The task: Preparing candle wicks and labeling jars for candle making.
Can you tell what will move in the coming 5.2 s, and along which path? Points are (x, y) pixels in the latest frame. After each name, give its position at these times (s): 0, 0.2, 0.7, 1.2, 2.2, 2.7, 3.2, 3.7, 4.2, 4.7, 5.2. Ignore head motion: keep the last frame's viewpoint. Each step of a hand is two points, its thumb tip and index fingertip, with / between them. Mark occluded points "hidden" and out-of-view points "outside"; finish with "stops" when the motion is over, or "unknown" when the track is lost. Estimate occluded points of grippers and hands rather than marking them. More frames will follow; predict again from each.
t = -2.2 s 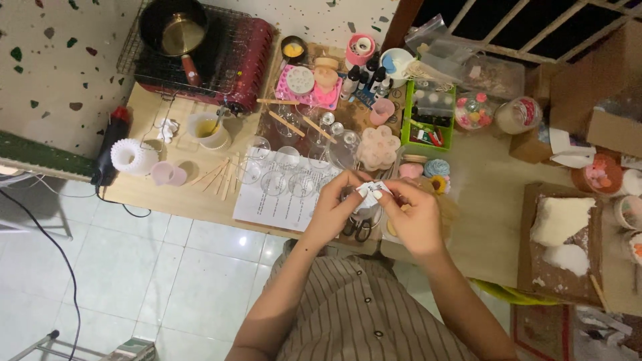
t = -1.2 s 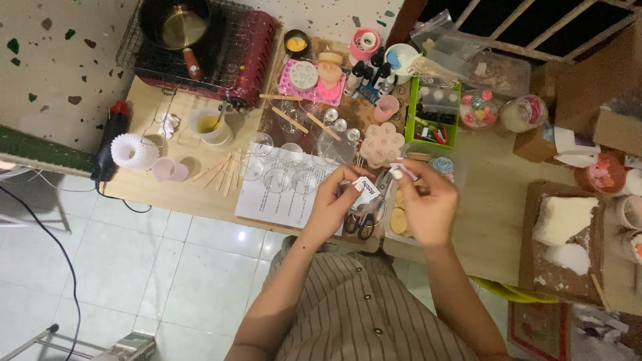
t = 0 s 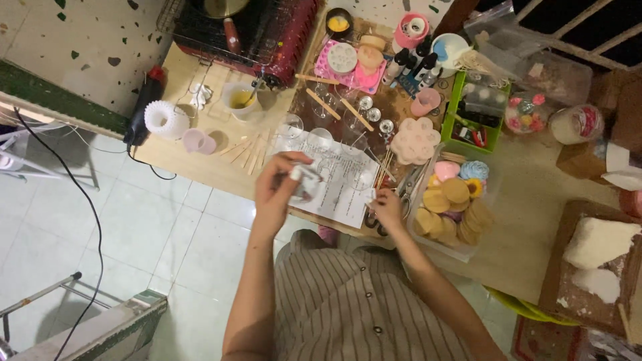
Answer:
small clear bag of labels: (306, 183) (296, 187) (334, 193) (463, 220) (621, 250) (629, 222) hidden hidden hidden hidden hidden
left hand: (301, 174)/(299, 179) (286, 180)/(283, 185) (331, 186)/(331, 184) (452, 198)/(476, 185) (606, 229)/(617, 220) (622, 217)/(621, 205) (482, 248)/(474, 223) (422, 280)/(404, 264) (348, 245)/(339, 234) (239, 199)/(246, 200) (217, 180)/(232, 185)
right hand: (370, 201)/(374, 194) (358, 203)/(359, 200) (403, 185)/(402, 175) (495, 188)/(491, 173) (627, 269)/outside (632, 233)/outside outside outside outside (485, 215)/(493, 206) (362, 210)/(366, 206)

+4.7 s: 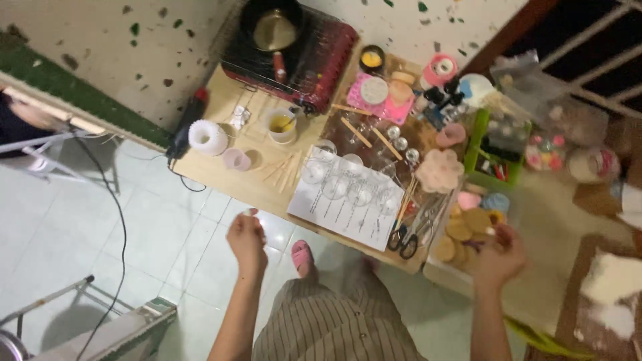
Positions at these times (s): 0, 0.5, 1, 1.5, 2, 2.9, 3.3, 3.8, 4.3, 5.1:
white Matcha label sticker: hidden hidden (369, 229) (362, 201) (370, 199) (367, 200) (366, 201) (366, 203) (372, 217) (392, 233)
left hand: (252, 215)/(259, 216) (233, 196)/(247, 202) (279, 182)/(288, 190) (356, 193)/(363, 189) (361, 190)/(368, 190) (359, 193)/(366, 193) (359, 195)/(365, 195) (358, 196)/(364, 196) (358, 208)/(374, 202) (377, 231)/(385, 227)
right hand: (489, 237)/(497, 229) (367, 228)/(371, 224) (373, 231)/(377, 230) (363, 211)/(369, 208) (378, 207)/(376, 204) (372, 206)/(371, 202) (369, 204)/(369, 202) (371, 208)/(370, 205) (376, 227)/(370, 224) (493, 273)/(489, 278)

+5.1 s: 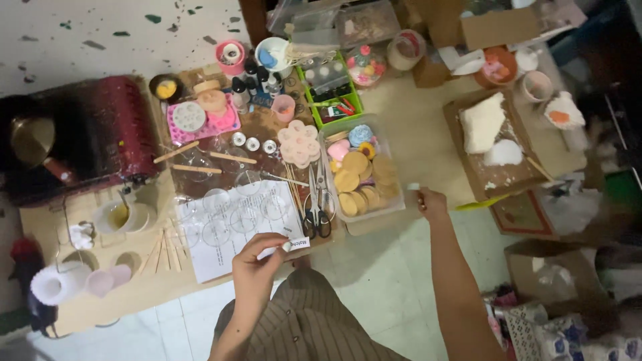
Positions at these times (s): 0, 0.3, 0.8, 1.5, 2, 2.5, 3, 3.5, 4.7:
white Matcha label sticker: (298, 244) (300, 225) (291, 187) (273, 184) (342, 196) (372, 219) (329, 175) hidden (241, 114)
clear glass jar with wick and wooden stick: (182, 159) (182, 159) (182, 159) (182, 159) (182, 159) (183, 157) (122, 137) (157, 158) (152, 182)
left hand: (284, 253)/(288, 244) (273, 235)/(286, 232) (266, 233)/(288, 203) (244, 244)/(235, 206) (164, 163)/(163, 144) (177, 167)/(189, 140) (132, 160)/(132, 118) (126, 200)/(142, 129) (176, 209)/(94, 142)
right hand: (418, 186)/(418, 191) (418, 182)/(417, 186) (334, 212)/(328, 201) (281, 195)/(277, 196) (345, 213)/(347, 204) (368, 235)/(375, 227) (311, 206)/(334, 187) (233, 165)/(218, 144) (205, 182)/(252, 125)

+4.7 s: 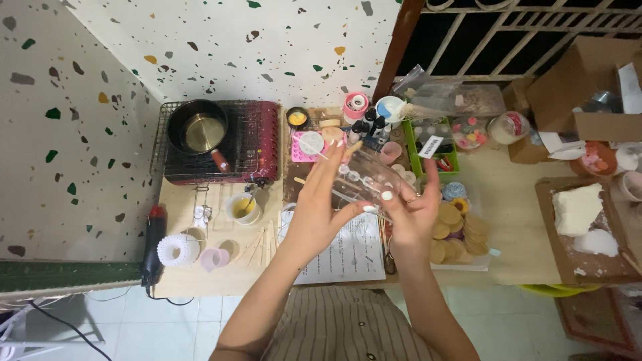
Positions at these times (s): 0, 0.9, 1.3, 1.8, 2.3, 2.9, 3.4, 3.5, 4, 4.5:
white Matcha label sticker: (430, 146) (375, 215) (366, 216) (365, 215) (374, 214) (369, 210) (370, 212) (367, 210) (372, 214) (377, 212)
clear glass jar with wick and wooden stick: (367, 180) (358, 202) (357, 204) (359, 204) (365, 205) (362, 204) stops
left hand: (370, 207)/(341, 142) (324, 188)/(354, 181) (326, 191)/(356, 182) (329, 193)/(356, 183) (330, 197)/(358, 182) (329, 195)/(354, 184) (329, 200)/(350, 181) (328, 197)/(348, 180) (330, 199)/(349, 180) (333, 201)/(339, 175)
right hand: (388, 192)/(425, 157) (391, 212)/(391, 207) (377, 216)/(382, 214) (376, 216)/(384, 212) (364, 217)/(390, 187) (374, 208)/(382, 180) (381, 199)/(382, 179) (374, 203)/(379, 178) (383, 203)/(383, 180) (389, 198)/(380, 178)

